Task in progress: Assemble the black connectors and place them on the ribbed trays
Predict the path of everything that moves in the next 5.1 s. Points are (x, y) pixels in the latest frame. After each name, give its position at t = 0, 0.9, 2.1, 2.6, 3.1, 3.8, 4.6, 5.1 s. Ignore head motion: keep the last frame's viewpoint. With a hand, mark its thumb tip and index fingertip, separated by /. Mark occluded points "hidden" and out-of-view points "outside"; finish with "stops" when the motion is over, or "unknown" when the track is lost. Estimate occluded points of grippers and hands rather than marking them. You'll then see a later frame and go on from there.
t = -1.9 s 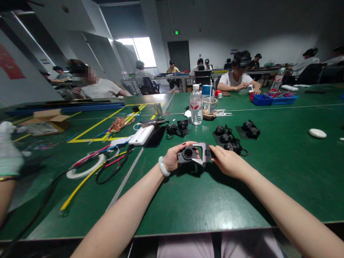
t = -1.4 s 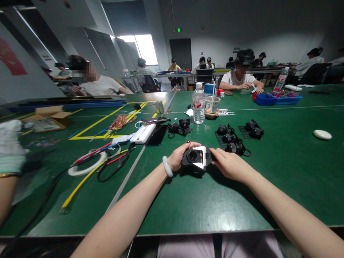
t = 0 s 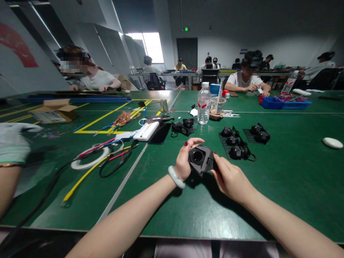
adjustable wrench with red and black handle: (209, 162) (217, 170) (219, 176) (216, 174) (215, 175) (284, 197) (293, 175) (323, 201)
black connector with ribbed plate: (197, 157) (198, 171) hidden hidden (194, 180) (203, 158) (205, 161) (207, 161)
left hand: (189, 143)/(203, 142) (190, 169)/(199, 148) unknown
right hand: (214, 173)/(211, 155) (219, 181)/(217, 168) (221, 182)/(219, 172) (220, 180)/(217, 171) (219, 180)/(213, 170) (286, 207)/(293, 204) (300, 180)/(293, 171) unknown

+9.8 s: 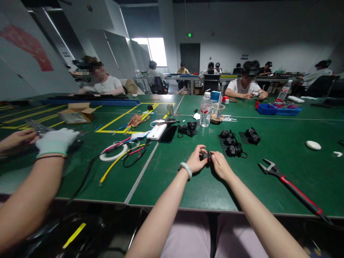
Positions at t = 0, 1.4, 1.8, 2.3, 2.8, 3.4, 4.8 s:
black connector with ribbed plate: (206, 156) (248, 173) (271, 150) (261, 149) (259, 147) stops
black connector with ribbed plate: (233, 150) (233, 150) (233, 150) (233, 150) (233, 150) (233, 150) (221, 163)
left hand: (207, 160)/(207, 149) (188, 190)/(187, 181) (188, 189)/(187, 179) (189, 191)/(187, 180) (188, 191)/(187, 179) (188, 191)/(187, 180) (188, 187)/(187, 176)
right hand: (212, 156)/(208, 154) (256, 180)/(259, 162) (278, 152)/(276, 140) (270, 151)/(265, 141) (265, 149)/(261, 139) (263, 147)/(263, 137) (228, 164)/(226, 159)

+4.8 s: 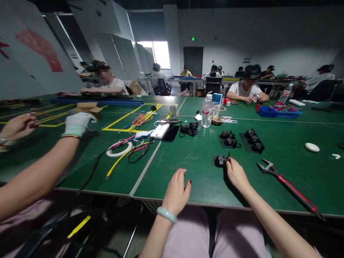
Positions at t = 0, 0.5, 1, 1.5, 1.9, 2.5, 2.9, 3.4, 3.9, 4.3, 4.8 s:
black connector with ribbed plate: (221, 161) (205, 163) (202, 152) (205, 151) (205, 152) (207, 152) stops
left hand: (189, 181)/(189, 171) (201, 169)/(203, 148) (201, 157)/(203, 142) (203, 157)/(205, 142) (205, 158)/(207, 143) (210, 158)/(211, 139) (209, 157)/(209, 137) stops
right hand: (228, 162)/(226, 158) (207, 170)/(210, 153) (207, 161)/(204, 146) (207, 161)/(205, 144) (211, 156)/(209, 147) (210, 155)/(210, 150) (215, 166)/(215, 155) (216, 161)/(215, 153) (217, 154)/(215, 145) (217, 153)/(215, 142) (214, 156)/(213, 146)

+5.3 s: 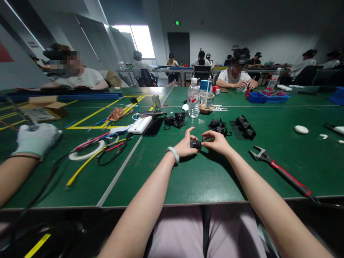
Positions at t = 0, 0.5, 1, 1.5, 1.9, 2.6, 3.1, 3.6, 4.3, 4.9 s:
right hand: (203, 144)/(203, 136) (200, 148)/(203, 141) (202, 147)/(199, 141) stops

